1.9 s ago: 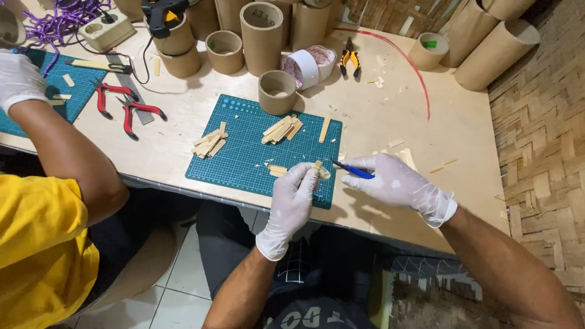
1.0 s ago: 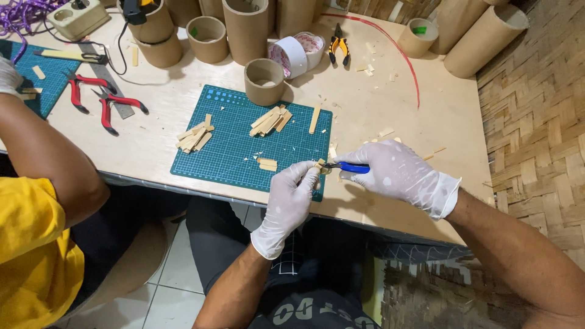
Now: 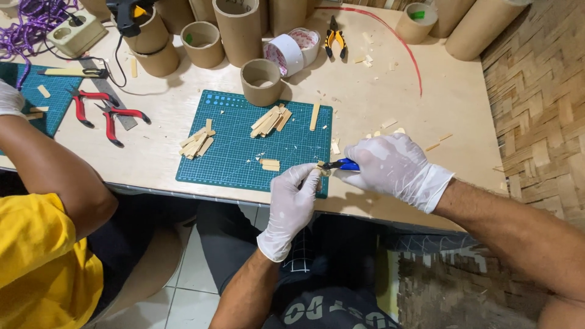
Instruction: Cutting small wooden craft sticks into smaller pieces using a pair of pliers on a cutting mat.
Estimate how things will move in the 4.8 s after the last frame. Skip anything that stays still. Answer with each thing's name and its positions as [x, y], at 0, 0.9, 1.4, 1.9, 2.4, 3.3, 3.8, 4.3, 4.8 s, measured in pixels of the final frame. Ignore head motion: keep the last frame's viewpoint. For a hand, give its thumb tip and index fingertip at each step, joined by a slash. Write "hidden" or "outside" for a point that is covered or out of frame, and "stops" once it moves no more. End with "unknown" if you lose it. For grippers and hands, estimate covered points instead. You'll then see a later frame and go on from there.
blue-handled cutting pliers: [343, 164] [343, 163] [341, 163] [338, 163] [335, 165] [335, 165] [345, 153] [312, 139] [319, 122]
short wooden stick piece: [321, 166] [318, 163] [320, 165] [320, 166] [318, 166] [317, 167] [310, 165] [292, 164] [259, 161]
left hand: [319, 169]/[325, 170] [316, 165]/[324, 165] [317, 167]/[325, 166] [316, 168]/[325, 167] [317, 169]/[323, 170] [317, 168]/[323, 168] [308, 167]/[316, 164] [306, 172]/[295, 164] [263, 163]/[261, 159]
right hand: [340, 176]/[354, 161] [344, 168]/[343, 158] [344, 170]/[339, 152] [345, 170]/[333, 146] [341, 170]/[332, 147] [339, 174]/[348, 163] [326, 162]/[335, 155] [298, 159]/[300, 160] [305, 132]/[302, 132]

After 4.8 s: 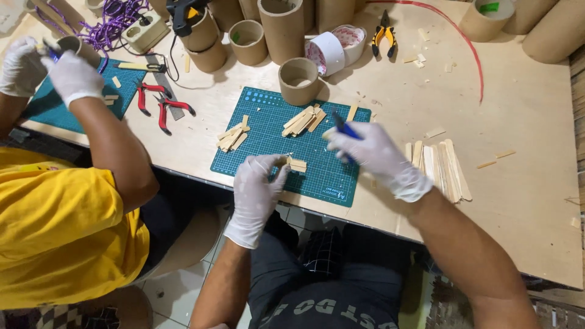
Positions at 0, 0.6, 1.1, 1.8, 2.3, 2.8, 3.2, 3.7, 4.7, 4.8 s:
blue-handled cutting pliers: [346, 130] [358, 136] [296, 165] [323, 144] [326, 149] [343, 144] [352, 143] [354, 150] [343, 151] [344, 150]
short wooden stick piece: [283, 163] hidden hidden hidden [285, 146] [316, 155] [319, 160] [340, 158] [328, 164] [328, 165]
short pale wooden stick piece: hidden hidden hidden [304, 152] [305, 159] [324, 154] [324, 163] [342, 159] [330, 165] [330, 166]
left hand: [287, 165]/[286, 161] [261, 161]/[261, 151] [236, 146]/[230, 143] [224, 145]/[225, 140] [278, 148]/[285, 146] [318, 161]/[322, 148] [323, 160]/[326, 153] [342, 159]/[344, 154] [331, 170]/[330, 165] [330, 171]/[328, 166]
right hand: [329, 139]/[328, 138] [336, 153]/[338, 138] [298, 173]/[300, 162] [311, 156]/[309, 146] [309, 156]/[305, 143] [327, 159]/[327, 157] [327, 165]/[328, 155] [339, 158]/[337, 140] [333, 170]/[332, 129] [331, 173]/[332, 130]

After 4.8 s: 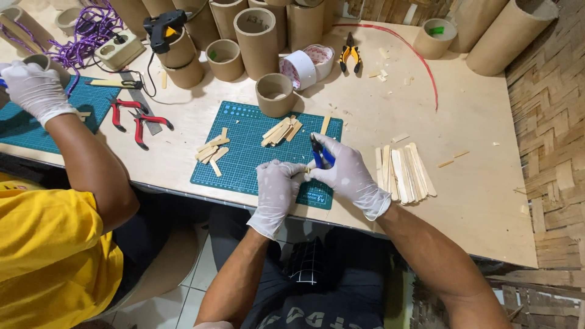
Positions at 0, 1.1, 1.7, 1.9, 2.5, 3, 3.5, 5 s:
blue-handled cutting pliers: [321, 154] [319, 152] [335, 136] [332, 139] [317, 151] [328, 141] [361, 133] [342, 169]
left hand: [309, 176]/[307, 171] [308, 172]/[309, 172] [319, 171]/[323, 165] [316, 172]/[321, 172] [308, 176]/[308, 174] [313, 173]/[314, 169] [309, 164]/[318, 169] [310, 174]/[318, 173]
right hand: [310, 175]/[309, 136] [307, 167]/[309, 147] [314, 167]/[317, 137] [313, 171]/[315, 144] [307, 174]/[309, 153] [308, 169]/[311, 144] [355, 127]/[343, 131] [333, 183]/[332, 165]

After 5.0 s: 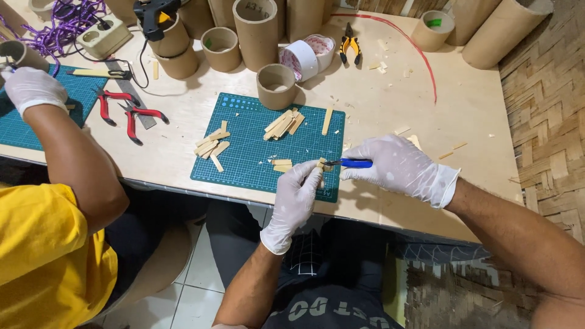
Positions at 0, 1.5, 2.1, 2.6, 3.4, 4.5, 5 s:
blue-handled cutting pliers: [351, 163] [353, 168] [356, 166] [359, 166] [357, 165] [340, 172] [346, 122]
short wooden stick piece: [322, 164] [330, 167] [331, 168] [335, 168] [335, 170] [323, 181] hidden
short pale wooden stick piece: [323, 162] [330, 165] [332, 166] [335, 167] [336, 169] hidden hidden
left hand: [319, 169]/[328, 167] [328, 173]/[337, 169] [331, 173]/[339, 171] [333, 173]/[340, 169] [336, 174]/[343, 169] [327, 187]/[322, 176] [278, 166]/[275, 161]
right hand: [343, 177]/[340, 158] [346, 177]/[344, 164] [351, 179]/[356, 161] [352, 190]/[373, 166] [363, 164]/[377, 163] [326, 186]/[326, 170] [326, 130]/[326, 129]

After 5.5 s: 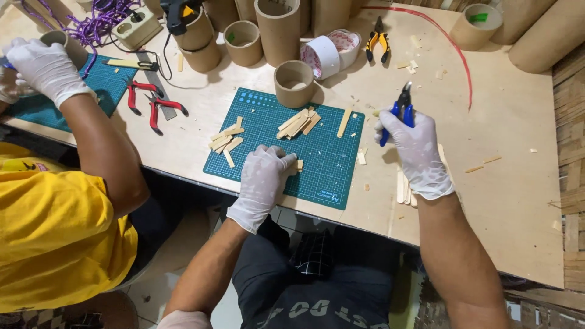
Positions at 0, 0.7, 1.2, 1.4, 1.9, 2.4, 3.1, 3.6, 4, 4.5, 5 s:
blue-handled cutting pliers: [400, 110] [354, 138] [317, 144] [310, 151] [305, 146] [301, 136] [307, 134] [310, 135] [310, 140] [343, 117] [392, 91]
left hand: [296, 170]/[293, 160] [296, 163]/[291, 165] [298, 160]/[301, 157] [300, 169]/[303, 159] [301, 169]/[299, 161] [307, 169]/[302, 158] [307, 166]/[302, 154] [304, 170]/[303, 163] [304, 169]/[303, 161] [286, 159]/[283, 165] [214, 166]/[206, 165]
right hand: [377, 111]/[380, 114] [337, 145]/[338, 141] [299, 161]/[300, 148] [300, 165]/[298, 151] [292, 167]/[300, 162] [293, 160]/[295, 151] [297, 160]/[301, 149] [297, 164]/[300, 152] [296, 163]/[301, 153] [325, 116]/[327, 124] [373, 90]/[374, 96]

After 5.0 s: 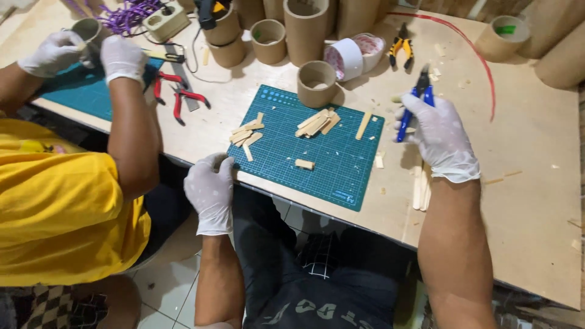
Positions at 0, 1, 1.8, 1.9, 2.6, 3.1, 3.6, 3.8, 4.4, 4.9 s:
blue-handled cutting pliers: [419, 96] [312, 158] [315, 139] [308, 139] [313, 153] [316, 153] [320, 146] [338, 135] [373, 146] [364, 160]
short wooden stick piece: hidden [275, 158] [263, 165] [253, 172] [272, 172] [280, 161] [288, 150] [306, 146] [348, 165] [338, 165]
short pale wooden stick piece: hidden hidden [301, 150] [296, 151] [276, 154] stops
short wooden stick piece: hidden [303, 164] [303, 164] [303, 164] [303, 164] [304, 163] [304, 165] [318, 158] [350, 166] [341, 169]
left hand: [233, 158]/[226, 158] [269, 158]/[270, 156] [255, 162]/[253, 155] [245, 171]/[242, 164] [267, 165]/[267, 160] [282, 161]/[288, 146] [292, 153]/[292, 140] [310, 155]/[308, 138] [352, 165]/[353, 156] [341, 162]/[350, 160]
right hand: [399, 94]/[400, 99] [309, 165]/[308, 156] [307, 150]/[308, 143] [303, 150]/[302, 143] [308, 170]/[311, 163] [313, 162]/[310, 158] [314, 164]/[313, 165] [328, 154]/[330, 155] [357, 157]/[355, 150] [341, 178]/[343, 155]

